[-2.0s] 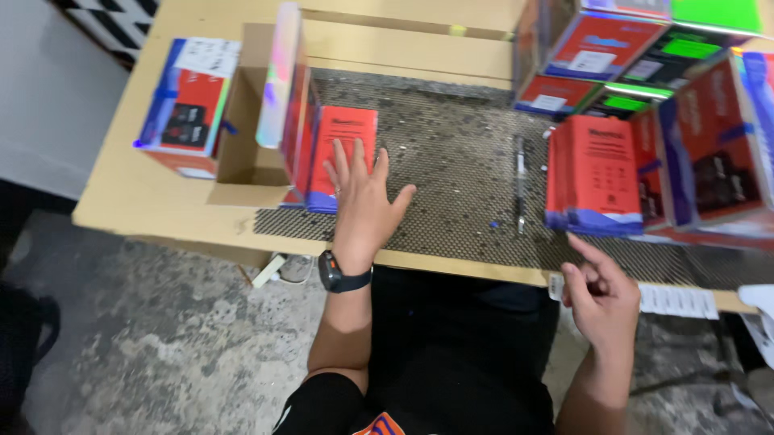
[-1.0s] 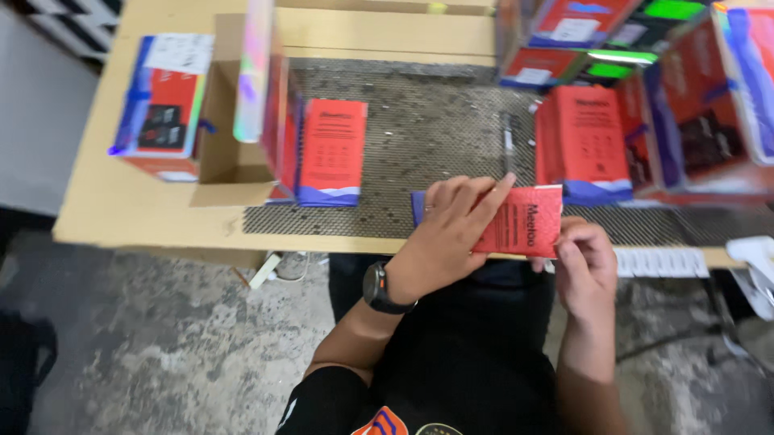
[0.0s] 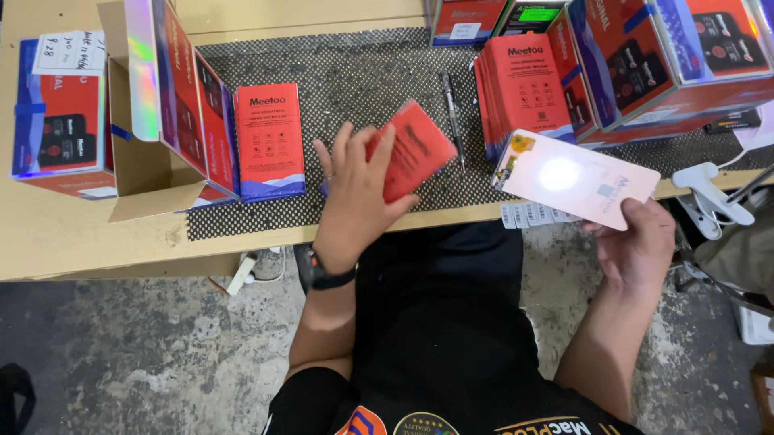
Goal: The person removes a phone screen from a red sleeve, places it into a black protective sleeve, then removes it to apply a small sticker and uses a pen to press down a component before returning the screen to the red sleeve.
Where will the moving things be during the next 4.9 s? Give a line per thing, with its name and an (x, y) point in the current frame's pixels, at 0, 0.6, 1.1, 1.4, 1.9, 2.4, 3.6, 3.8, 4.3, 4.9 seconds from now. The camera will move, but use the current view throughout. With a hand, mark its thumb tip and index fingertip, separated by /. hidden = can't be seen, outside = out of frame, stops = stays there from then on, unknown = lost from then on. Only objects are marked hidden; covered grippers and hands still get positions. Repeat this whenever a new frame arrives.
red Meetoo sleeve: (393, 157) (366, 163) stops
phone screen with copper back: (578, 179) (521, 184) (398, 118) (400, 119) (408, 122) (410, 123) (416, 133) (418, 133) (414, 135) (418, 139)
left hand: (419, 209)/(390, 134) (487, 225)/(514, 186) (409, 229)/(401, 136) (421, 225)/(403, 135) (426, 234)/(408, 138) (432, 201)/(414, 131) (450, 226)/(410, 141) (442, 233)/(409, 155) (446, 233)/(417, 155) (450, 236)/(420, 158)
right hand: (627, 211)/(611, 198) (593, 162)/(573, 146) (465, 224)/(445, 215) (435, 213)/(434, 210) (454, 210)/(445, 214) (422, 216)/(433, 203) (478, 218)/(493, 202) (480, 215)/(500, 201) (479, 239)/(518, 197) (482, 238)/(517, 191)

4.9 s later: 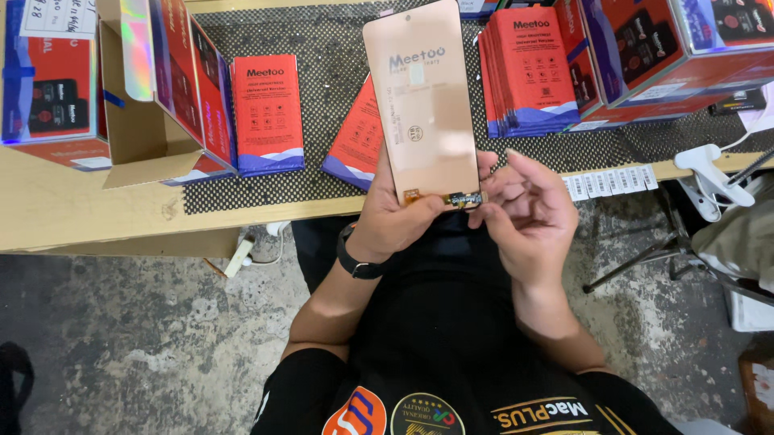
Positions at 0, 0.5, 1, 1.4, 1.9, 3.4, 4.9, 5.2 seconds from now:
phone screen with copper back: (422, 106) (428, 106) (452, 111) (498, 152) (550, 213) (502, 134) (483, 237) (477, 241)
left hand: (452, 208)/(423, 128) (445, 178)/(418, 122) (437, 170)/(444, 126) (462, 202)/(478, 155) (491, 244)/(527, 210) (498, 241)/(503, 189) (490, 210)/(495, 192) (479, 177)/(485, 154)
right hand: (483, 213)/(521, 164) (433, 216)/(534, 131) (486, 222)/(508, 203) (536, 210)/(538, 200) (664, 157)/(638, 150) (501, 167)/(493, 117) (481, 243)/(459, 187) (478, 248)/(448, 180)

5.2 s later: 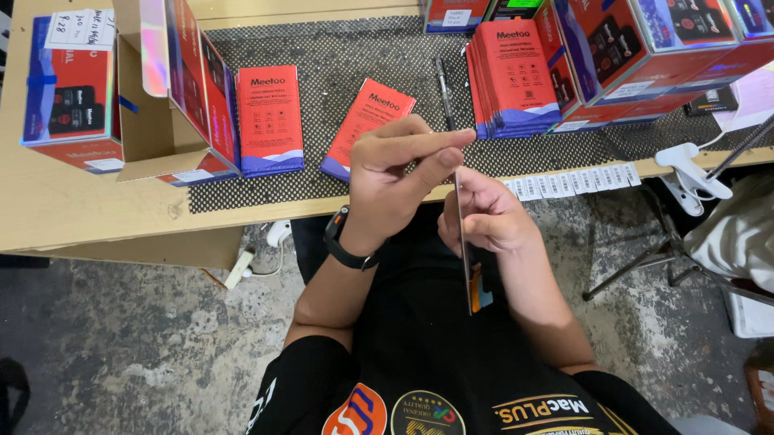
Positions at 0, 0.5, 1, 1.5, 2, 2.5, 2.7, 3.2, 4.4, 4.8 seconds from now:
phone screen with copper back: (463, 227) (451, 182) (504, 139) (472, 114) (484, 116) (451, 90) (434, 90) (455, 113) (471, 153) (466, 157)
clear printed protective film: hidden hidden hidden (472, 114) (484, 116) (432, 131) (419, 164) (468, 213) (478, 224) (471, 230)
left hand: (460, 162)/(465, 140) (379, 155)/(395, 126) (451, 196)/(459, 198) (418, 176)/(416, 164) (439, 191)/(441, 189) (419, 183)/(419, 179) (414, 177)/(412, 175) (406, 188)/(403, 170) (410, 204)/(399, 160) (402, 202)/(379, 152)
right hand: (466, 237)/(437, 175) (467, 200)/(474, 145) (511, 160)/(528, 103) (556, 120)/(561, 108) (565, 76)/(563, 74) (433, 189)/(433, 183) (430, 235)/(432, 228) (557, 235)/(556, 234) (559, 229)/(551, 226) (553, 234)/(547, 234)

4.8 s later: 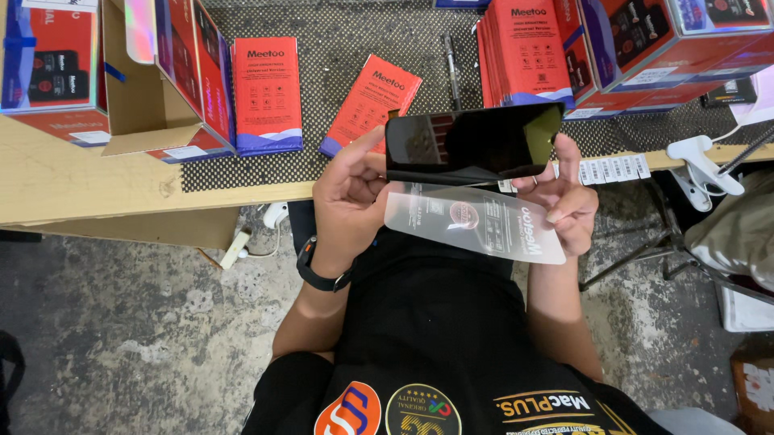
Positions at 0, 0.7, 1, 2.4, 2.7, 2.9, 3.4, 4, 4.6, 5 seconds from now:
phone screen with copper back: (473, 144) (472, 146) (475, 147) (476, 157) (475, 157) (471, 162) (471, 168) (472, 170) (495, 137) (500, 135)
clear printed protective film: (474, 221) (464, 222) (462, 224) (476, 159) (475, 158) (472, 163) (472, 165) (472, 164) (499, 108) (507, 104)
left hand: (403, 190)/(380, 136) (400, 185)/(375, 130) (399, 186)/(374, 130) (400, 181)/(400, 137) (398, 184)/(401, 141) (400, 189)/(408, 147) (402, 179)/(411, 157) (393, 159)/(406, 162) (413, 116)/(423, 132) (415, 112)/(426, 125)
right hand: (558, 228)/(552, 228) (554, 236)/(553, 233) (554, 241)/(555, 237) (559, 186)/(560, 184) (567, 185)/(565, 182) (563, 184)/(562, 180) (560, 166)/(561, 165) (559, 155)/(560, 157) (618, 118)/(615, 115) (630, 112)/(624, 112)

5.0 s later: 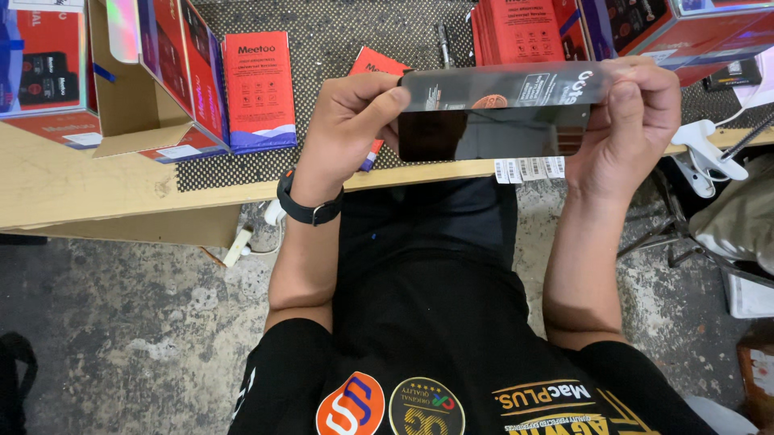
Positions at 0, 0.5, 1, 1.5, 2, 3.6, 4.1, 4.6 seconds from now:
phone screen with copper back: (493, 121) (490, 127) (485, 167) (478, 159) (452, 55) (441, 54) (440, 61) (432, 58)
clear printed protective film: (499, 88) (499, 99) (510, 136) (481, 160) (452, 55) (441, 54) (440, 61) (432, 58)
left hand: (405, 99)/(417, 112) (406, 109)/(416, 121) (425, 142)/(416, 167) (411, 135)/(412, 156) (427, 131)/(419, 121) (411, 159)/(401, 142) (410, 163)/(400, 145) (408, 158)/(395, 148)
right hand: (627, 92)/(621, 92) (623, 90)/(623, 91) (627, 109)/(626, 119) (569, 192)/(572, 194) (459, 200)/(453, 146) unknown

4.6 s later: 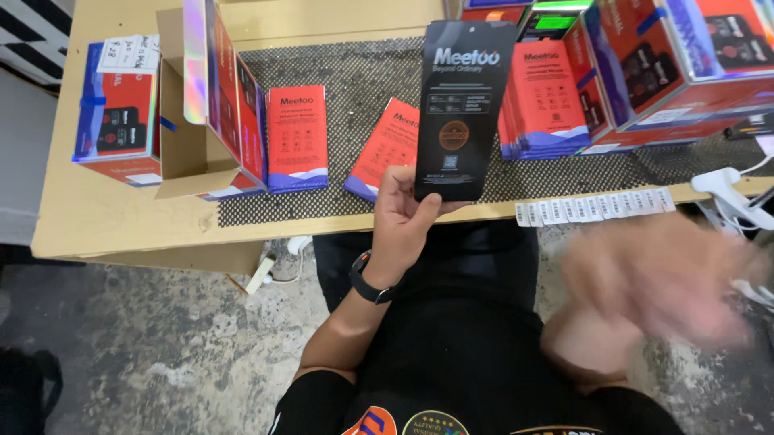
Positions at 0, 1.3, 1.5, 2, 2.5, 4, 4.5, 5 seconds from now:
phone screen with copper back: (463, 111) (463, 170) (462, 171) (458, 169) (481, 125) (464, 137) (466, 176) (428, 152)
clear printed protective film: (463, 111) (463, 170) (462, 171) (458, 169) (481, 125) hidden hidden hidden
left hand: (439, 200)/(427, 190) (468, 130)/(470, 105) (458, 132)/(472, 111) (403, 123)/(448, 97) (473, 179)/(462, 127) (464, 219)/(464, 143) (468, 198)/(458, 149) (420, 166)/(441, 139)
right hand: (685, 289)/(689, 317) (462, 211)/(454, 195) (466, 212)/(456, 198) (467, 214)/(458, 202) (468, 176)/(462, 158) (501, 193)/(487, 171) (522, 209)/(509, 185) (535, 264)/(527, 228)

